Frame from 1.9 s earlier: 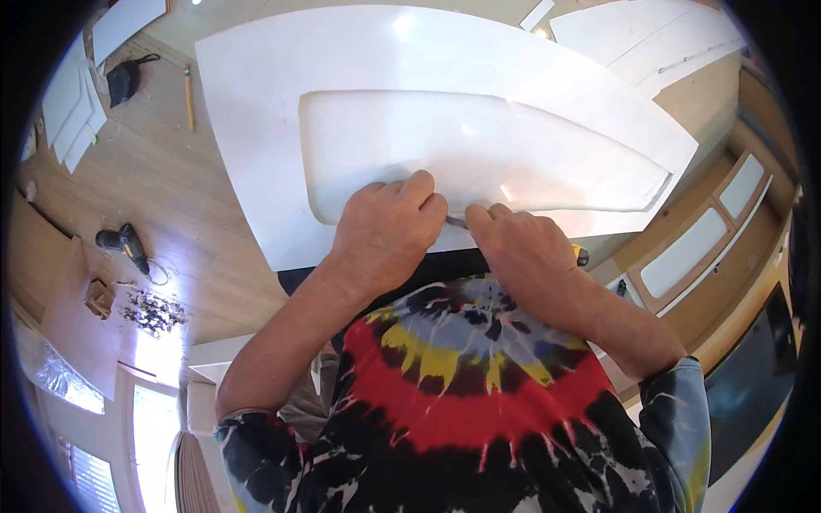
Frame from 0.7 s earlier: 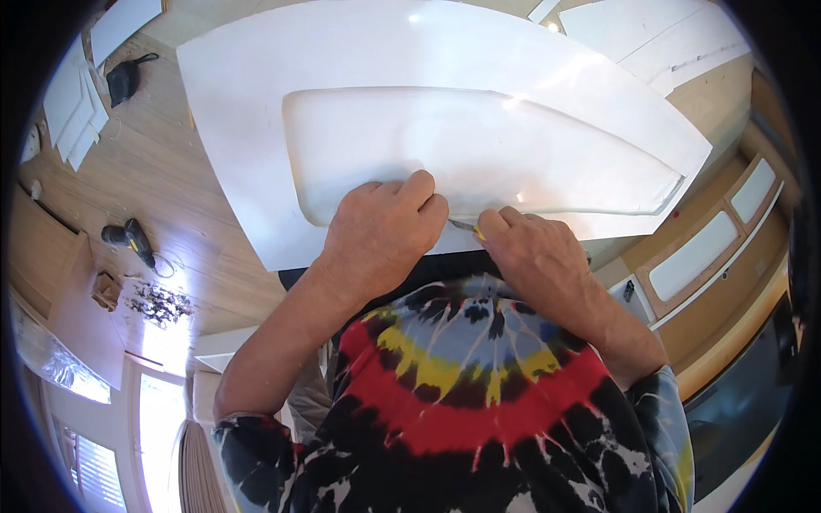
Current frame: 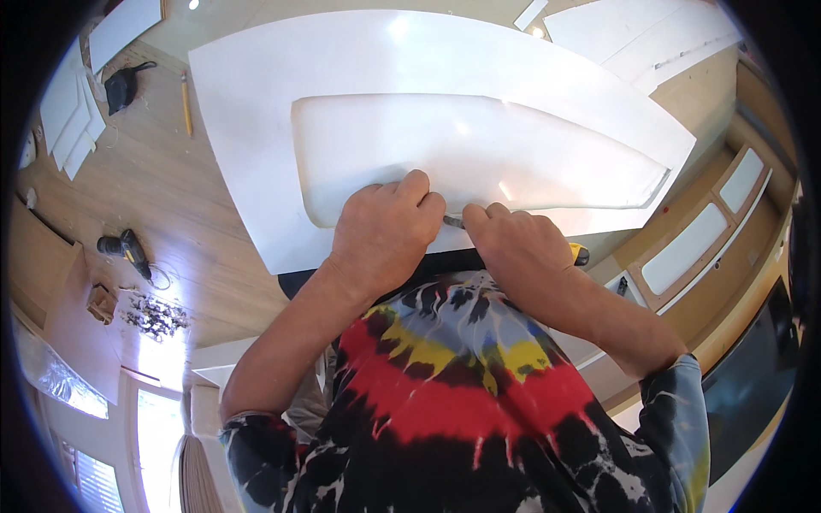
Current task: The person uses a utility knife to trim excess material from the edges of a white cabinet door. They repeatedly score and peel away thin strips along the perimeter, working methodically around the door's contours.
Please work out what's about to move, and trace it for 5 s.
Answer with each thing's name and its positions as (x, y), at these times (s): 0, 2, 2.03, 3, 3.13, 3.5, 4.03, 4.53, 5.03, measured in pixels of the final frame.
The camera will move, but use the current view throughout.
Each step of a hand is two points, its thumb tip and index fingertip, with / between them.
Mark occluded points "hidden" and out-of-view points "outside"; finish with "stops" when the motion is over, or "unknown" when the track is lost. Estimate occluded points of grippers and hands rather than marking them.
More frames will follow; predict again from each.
white cabinet door: (466, 149) (462, 149) (462, 152) (465, 148) (461, 147) (452, 156) (446, 164) (447, 169) (496, 151)
yellow utility knife: (511, 237) (499, 233) (499, 236) (514, 230) (506, 225) (519, 238) (520, 241) (527, 242) (544, 220)
left hand: (425, 213)/(423, 216) (424, 218)/(427, 220) (424, 219)/(426, 220) (426, 210)/(423, 210) (420, 208)/(416, 202) (403, 256)/(394, 240) (414, 252)/(411, 226) (418, 248)/(414, 228) (413, 228)/(408, 208)
right hand: (498, 253)/(492, 233) (511, 243)/(506, 231) (511, 244)/(507, 232) (502, 235)/(499, 224) (508, 230)/(514, 222) (498, 236)/(507, 229) (495, 238)/(506, 232) (501, 238)/(510, 234) (526, 214)/(533, 209)

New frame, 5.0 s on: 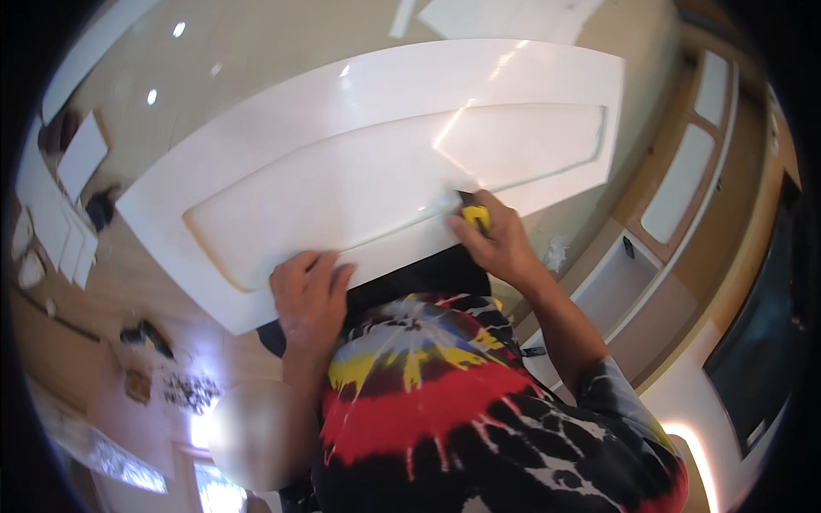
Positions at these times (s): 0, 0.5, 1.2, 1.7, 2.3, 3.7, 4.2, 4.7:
white cabinet door: (400, 169) (425, 136) (368, 130) (368, 164) (303, 176) (293, 182) (298, 183) (302, 184)
yellow utility knife: (477, 218) (568, 188) (500, 193) (550, 228) (390, 247) (348, 264) (346, 266) (355, 264)
left hand: (345, 267)/(330, 251) (225, 246)/(195, 241) (139, 222)/(133, 210) (180, 252)/(165, 240) (261, 257)/(259, 250) (272, 258)/(272, 254) (278, 261)/(278, 258) (278, 266)/(272, 260)
right hand: (454, 219)/(465, 211) (578, 157)/(573, 166) (530, 167)/(519, 170) (574, 205)/(560, 195) (378, 258)/(378, 233) (345, 275)/(357, 261) (349, 277)/(357, 265) (352, 280)/(359, 264)

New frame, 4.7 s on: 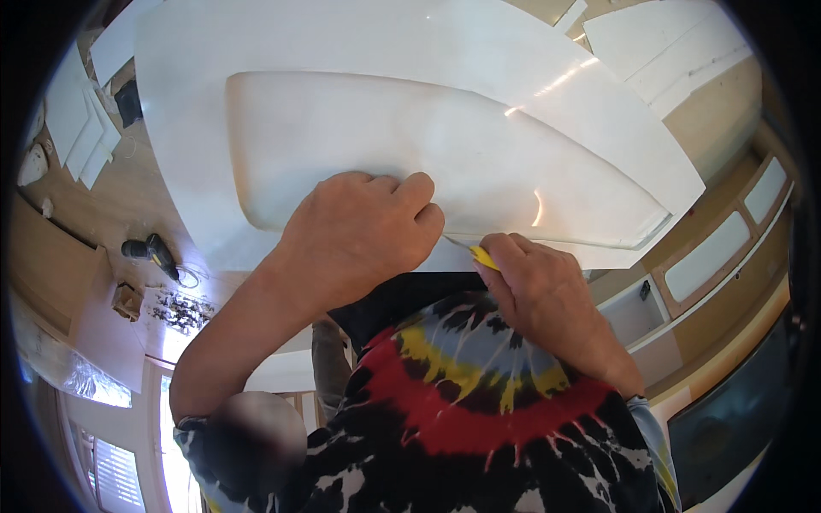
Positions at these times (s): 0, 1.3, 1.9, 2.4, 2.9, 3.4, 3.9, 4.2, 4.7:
yellow utility knife: (488, 259) (481, 269) (474, 265) (477, 259) (469, 254) (480, 256) (473, 249) (479, 256) (477, 255)
left hand: (399, 236)/(400, 230) (392, 246)/(394, 241) (400, 244)/(401, 236) (406, 230)/(405, 230) (413, 225)/(402, 220) (422, 230)/(408, 228) stops
right hand: (480, 275)/(493, 261) (479, 281)/(490, 264) (488, 278)/(492, 267) (497, 272)/(495, 260) (492, 267)/(493, 258) (501, 275)/(502, 264) (494, 268)/(494, 255) stops

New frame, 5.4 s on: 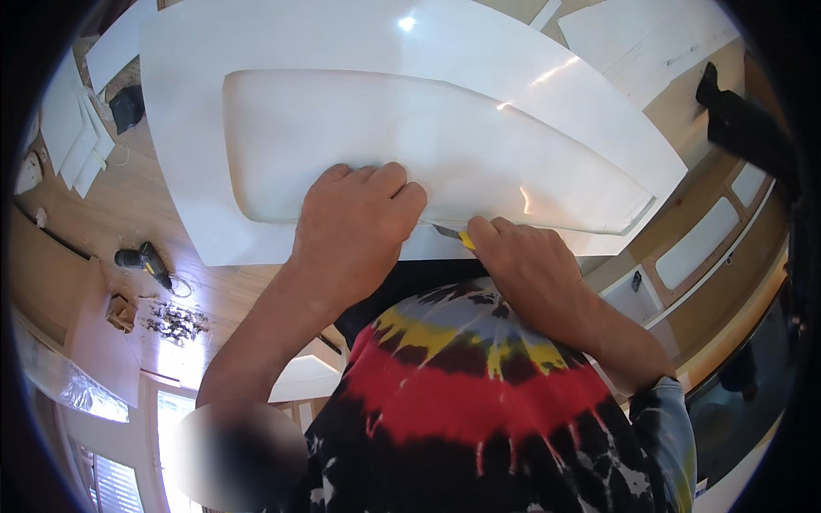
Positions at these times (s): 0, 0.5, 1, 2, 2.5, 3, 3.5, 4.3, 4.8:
white cabinet door: (445, 146) (445, 151) (439, 149) (443, 155) (446, 157) (481, 143) (512, 135) (511, 121) (513, 123)
yellow utility knife: (473, 242) (474, 244) (471, 241) (479, 244) (483, 245) (543, 208) (548, 177) (547, 159) (550, 166)
left hand: (408, 218)/(397, 218) (407, 215)/(398, 216) (406, 214)/(395, 217) (407, 214)/(395, 218) (406, 214)/(393, 217) (399, 231)/(391, 214) (398, 194)/(395, 163) (384, 163)/(381, 124) (398, 168)/(396, 141)
right hand: (495, 259)/(492, 246) (492, 255)/(489, 244) (491, 257)/(488, 243) (497, 256)/(495, 245) (498, 253)/(497, 244) (529, 209)/(531, 205) (542, 165)/(528, 168) (544, 149)/(528, 151) (548, 152)/(531, 157)

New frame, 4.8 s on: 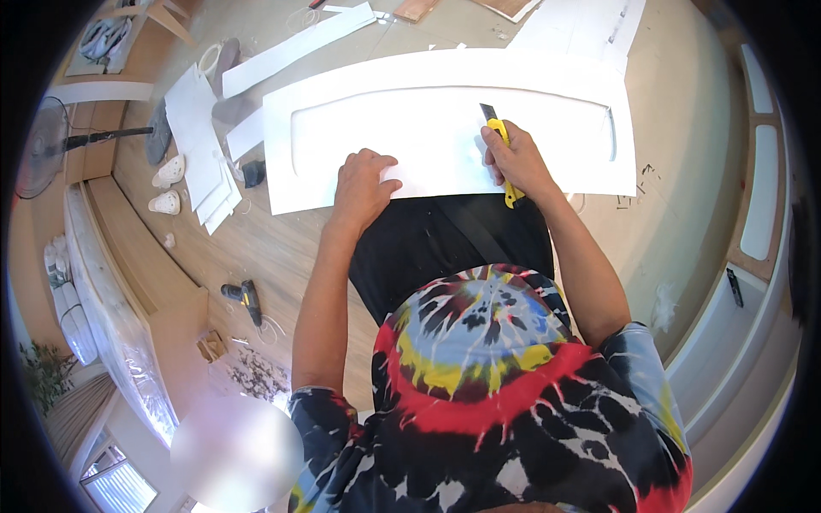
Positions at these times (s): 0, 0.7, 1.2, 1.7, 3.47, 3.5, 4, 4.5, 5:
white cabinet door: (452, 123) (429, 141) (413, 148) (408, 151) (398, 149) (399, 149) (401, 148) (396, 145) (387, 137)
yellow utility knife: (500, 141) (461, 189) (460, 198) (454, 201) (462, 184) (460, 187) (458, 199) (462, 190) (421, 180)
left hand: (395, 180)/(391, 164) (408, 179)/(405, 177) (406, 188)/(403, 188) (399, 193)/(401, 188) (392, 194)/(392, 187) (393, 194)/(393, 187) (396, 189)/(395, 184) (387, 180)/(389, 175) (352, 182)/(351, 171)
right hand: (482, 127)/(486, 144) (455, 197)/(470, 194) (453, 203)/(468, 200) (451, 209)/(463, 200) (458, 189)/(472, 184) (457, 191)/(471, 185) (474, 200)/(470, 191) (460, 195)/(467, 189) (416, 188)/(412, 180)

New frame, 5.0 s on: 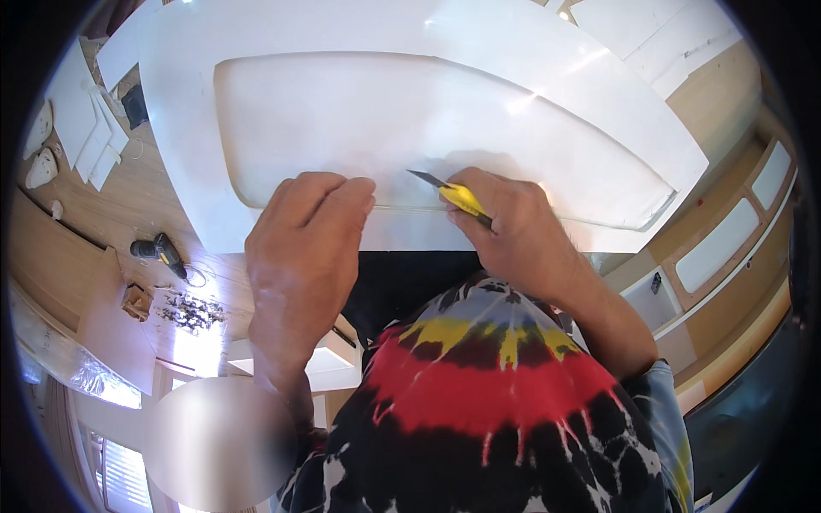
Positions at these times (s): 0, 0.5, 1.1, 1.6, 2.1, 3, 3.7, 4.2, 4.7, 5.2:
yellow utility knife: (467, 203) (488, 190) (518, 235) (512, 235) (519, 231) (521, 219) (512, 177) (453, 185) (482, 152) (542, 192)
left hand: (364, 203)/(365, 185) (414, 209)/(422, 200) (431, 224)/(423, 211) (409, 222)/(405, 204) (394, 208)/(394, 204) (362, 189)/(356, 175) (342, 207)/(356, 191) (376, 156)/(379, 145) (440, 224)/(452, 212) (429, 209)/(437, 193)
right hand: (458, 212)/(452, 194) (466, 204)/(470, 183) (516, 248)/(520, 226) (514, 251)/(519, 232) (520, 246)/(526, 226) (506, 222)/(510, 203) (492, 183)/(502, 162) (444, 203)/(450, 176) (454, 186)/(469, 172) (531, 209)/(535, 190)

